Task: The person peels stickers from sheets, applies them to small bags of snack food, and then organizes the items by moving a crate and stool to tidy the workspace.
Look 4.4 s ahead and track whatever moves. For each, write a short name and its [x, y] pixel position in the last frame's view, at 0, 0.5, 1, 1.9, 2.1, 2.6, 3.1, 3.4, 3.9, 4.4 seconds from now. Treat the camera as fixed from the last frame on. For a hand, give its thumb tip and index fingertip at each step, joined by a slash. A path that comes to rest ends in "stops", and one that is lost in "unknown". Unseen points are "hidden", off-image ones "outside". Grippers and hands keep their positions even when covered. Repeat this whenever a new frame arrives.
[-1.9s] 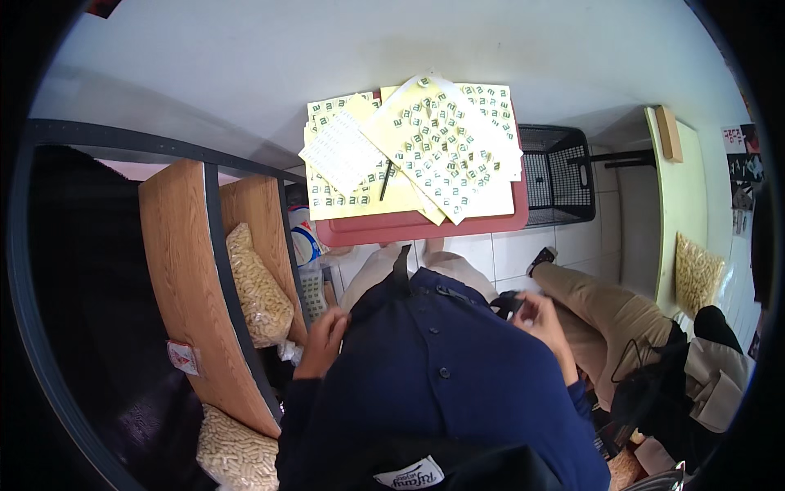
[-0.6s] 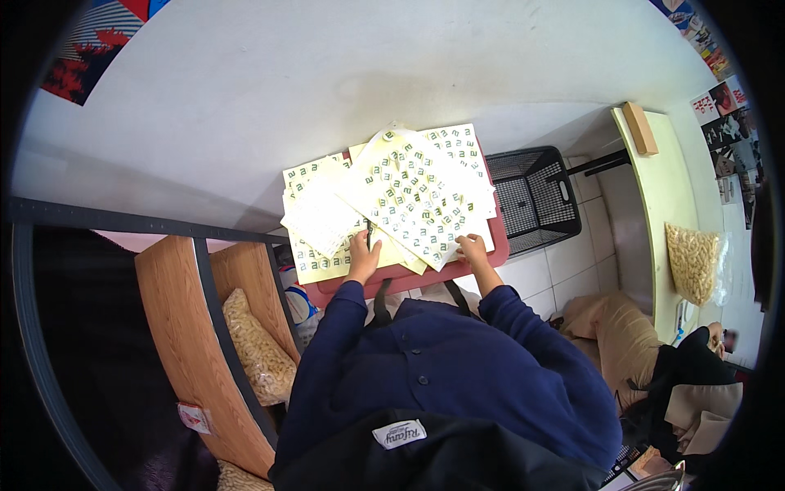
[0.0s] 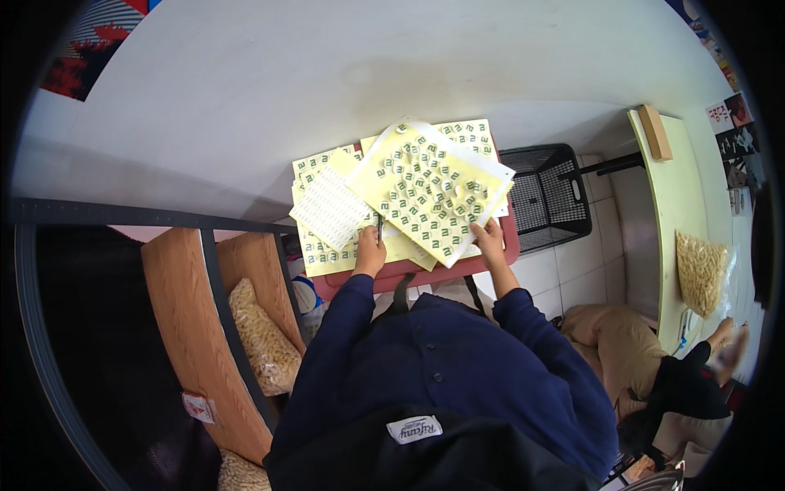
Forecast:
black pen: [379, 230] [358, 226] [416, 222] [419, 222] [420, 223] [420, 223] [442, 208] [491, 210] [525, 233] [509, 231]
stack of large yellow sheets with green logo stickers: [429, 191] [497, 205] [517, 214] [382, 242] [344, 253] [293, 267] [306, 257] [362, 234] [403, 207] [369, 223]
left hand: [379, 242]/[375, 231] [363, 246]/[359, 235] [415, 240]/[412, 228] [323, 272]/[320, 260] [299, 300]/[294, 288] [278, 334]/[279, 324] [285, 322]/[286, 311] [313, 286]/[317, 276] [351, 239]/[349, 226] [321, 258]/[322, 247]
right hand: [471, 224]/[472, 216] [545, 255]/[545, 243] [549, 276]/[551, 263] [447, 231]/[442, 219] [453, 225]/[455, 214] [455, 215]/[473, 200] [436, 209]/[442, 214] [481, 212]/[486, 216] [505, 227]/[502, 231] [490, 229]/[496, 228]

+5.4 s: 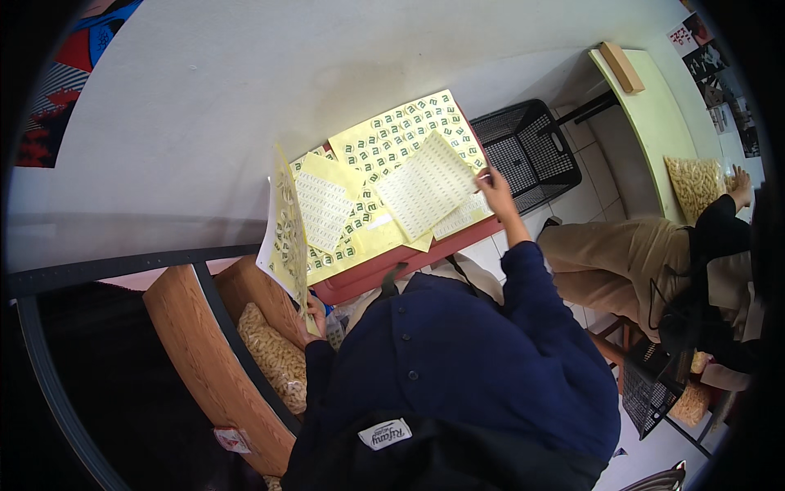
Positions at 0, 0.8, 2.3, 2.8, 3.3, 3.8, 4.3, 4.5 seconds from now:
black pen: [485, 177] [525, 231] [492, 202] [550, 211] [502, 210] [451, 207] [489, 186] [504, 175]
stack of large yellow sheets with green logo stickers: [287, 236] [380, 223] [361, 229] [364, 228] [368, 231] [373, 232] [408, 206] [428, 188]
small sheet full of white labels: [427, 187] [484, 159] [378, 221] [380, 220] [367, 228] [356, 224] [394, 204] [413, 185]
half-used yellow sheet of white labels: [461, 216] [461, 216] [462, 206] [507, 204] [435, 209] [396, 223] [429, 205] [445, 192]
left hand: [296, 305]/[298, 285] [335, 261]/[332, 251] [314, 266]/[308, 259] [318, 268]/[309, 257] [327, 267]/[320, 256] [328, 272]/[321, 261] [356, 240]/[348, 228] [376, 219]/[364, 205]
right hand: [477, 180]/[481, 176] [526, 197]/[526, 197] [478, 205]/[488, 201] [543, 209]/[551, 206] [488, 206]/[489, 203] [436, 220]/[445, 216] [475, 200]/[478, 189] [488, 189]/[493, 177]

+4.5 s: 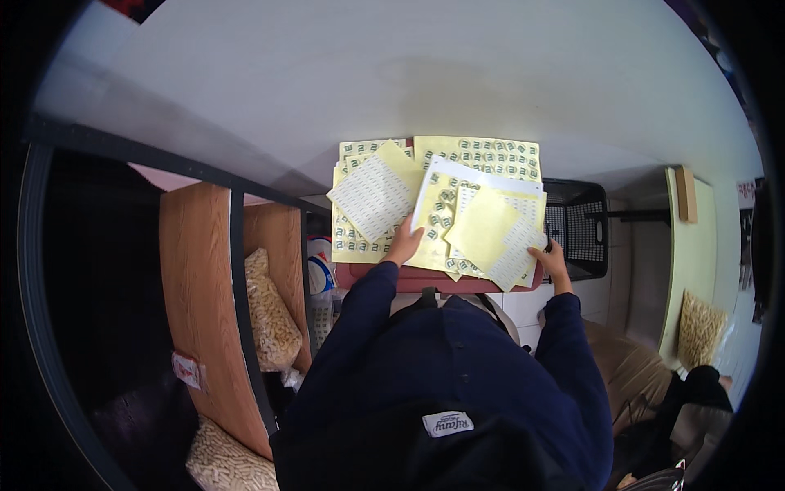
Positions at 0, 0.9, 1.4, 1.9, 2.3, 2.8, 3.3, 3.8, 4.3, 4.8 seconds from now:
black pen: [548, 243] [384, 276] stops
left hand: [421, 230]/[415, 212] [336, 254]/[334, 248] [338, 256]/[334, 248] [261, 452]/[295, 442] outside [379, 322]/[397, 313] [427, 307]/[432, 293] [460, 277]/[464, 250] [446, 231]/[434, 212] [445, 233]/[442, 224]
right hand: [530, 249]/[537, 240] [401, 277]/[394, 270] [397, 285]/[389, 276] [399, 288]/[396, 278] [433, 289]/[433, 281] [470, 296]/[473, 295] [487, 315]/[489, 308] [597, 329]/[604, 325] [516, 261]/[524, 255] [513, 255]/[524, 248]

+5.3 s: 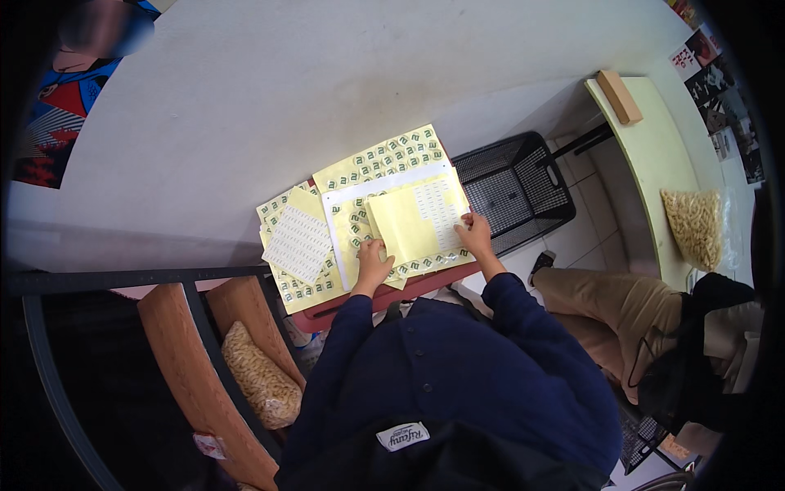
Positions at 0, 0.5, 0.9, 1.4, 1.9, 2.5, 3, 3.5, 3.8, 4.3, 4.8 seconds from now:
stack of large yellow sheets with green logo stickers: [397, 225] [397, 225] [397, 225] [397, 225] [396, 229] [440, 231] [437, 184] [413, 205] [430, 208] [435, 229] [435, 229]
small sheet full of white labels: [397, 225] hidden hidden hidden [277, 253] [276, 249] hidden hidden hidden hidden hidden
half-used yellow sheet of white labels: [418, 220] [443, 225] [463, 253] [385, 257] [301, 281] [295, 277] [287, 258] [327, 253] [337, 242] [349, 246] [349, 257]
left hand: [390, 258]/[383, 246] [422, 267]/[422, 257] [413, 281]/[413, 277] [361, 282]/[356, 274] [319, 298]/[319, 292] [307, 291]/[308, 284] [296, 275]/[296, 266] [309, 268]/[306, 258] [313, 258]/[309, 247] [320, 251]/[297, 243] [386, 262]/[370, 238]
right hand: [457, 227]/[466, 219] [463, 238]/[471, 226] [471, 235]/[472, 232] [461, 255]/[468, 242] [459, 248]/[466, 242] [518, 223]/[516, 204] [505, 227]/[506, 214] [469, 222]/[475, 211] [481, 255]/[489, 241] [450, 310]/[447, 314] [479, 336]/[469, 333]

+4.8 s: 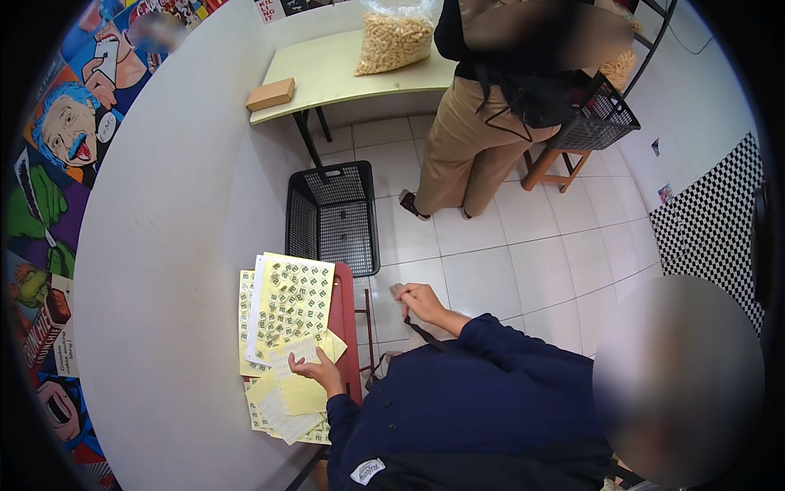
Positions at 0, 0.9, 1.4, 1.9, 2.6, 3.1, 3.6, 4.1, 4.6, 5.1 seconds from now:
small clear zip bag of snacks: hidden hidden [561, 112] [561, 112] [551, 127] [582, 86] [625, 218] [586, 234] [515, 258] [414, 330]
left hand: [316, 351]/[291, 355] [477, 283]/[456, 288] [552, 272]/[543, 270] [585, 190]/[576, 186] [568, 143]/[561, 143] [594, 157]/[586, 157] [626, 219]/[618, 219] [582, 231]/[578, 232] [501, 262]/[496, 263] [404, 335]/[402, 340]
right hand: [403, 295]/[400, 303] [522, 225]/[509, 218] [577, 215]/[568, 213] [589, 104]/[589, 102] [560, 136]/[553, 124] [586, 98]/[579, 88] [630, 212]/[616, 217] [576, 213]/[571, 216] [501, 243]/[496, 241] [404, 322]/[402, 318]

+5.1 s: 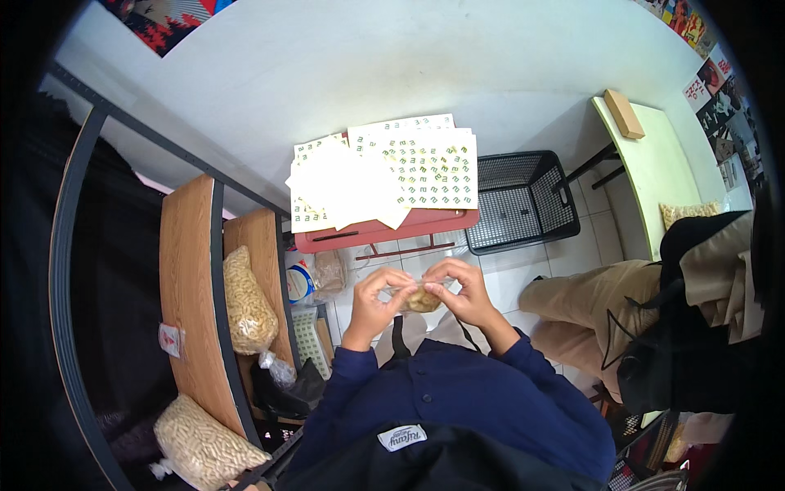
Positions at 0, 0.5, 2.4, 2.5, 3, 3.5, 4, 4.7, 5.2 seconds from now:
small clear zip bag of snacks: [421, 297] [454, 207] [467, 244] [473, 254] [496, 403] [502, 490] [574, 490] [569, 480] outside
small clear zip bag of snacks: [634, 431] [634, 431] [634, 431] [634, 431] [634, 431] [634, 431] [634, 431] [613, 429] [626, 479]
left hand: [415, 287]/[410, 286] [422, 190]/[421, 193] [474, 215]/[476, 216] [478, 226]/[480, 224] [502, 376]/[499, 379] [531, 475]/[540, 464] [598, 476]/[599, 469] [583, 470]/[582, 463] [623, 488]/[630, 477]
right hand: [429, 287]/[433, 284] [473, 181]/[468, 181] [489, 230]/[489, 223] [493, 243]/[493, 235] [509, 410]/[510, 398] [555, 472]/[553, 463] [617, 478]/[623, 476] [606, 437]/[621, 426] [618, 487]/[641, 470]

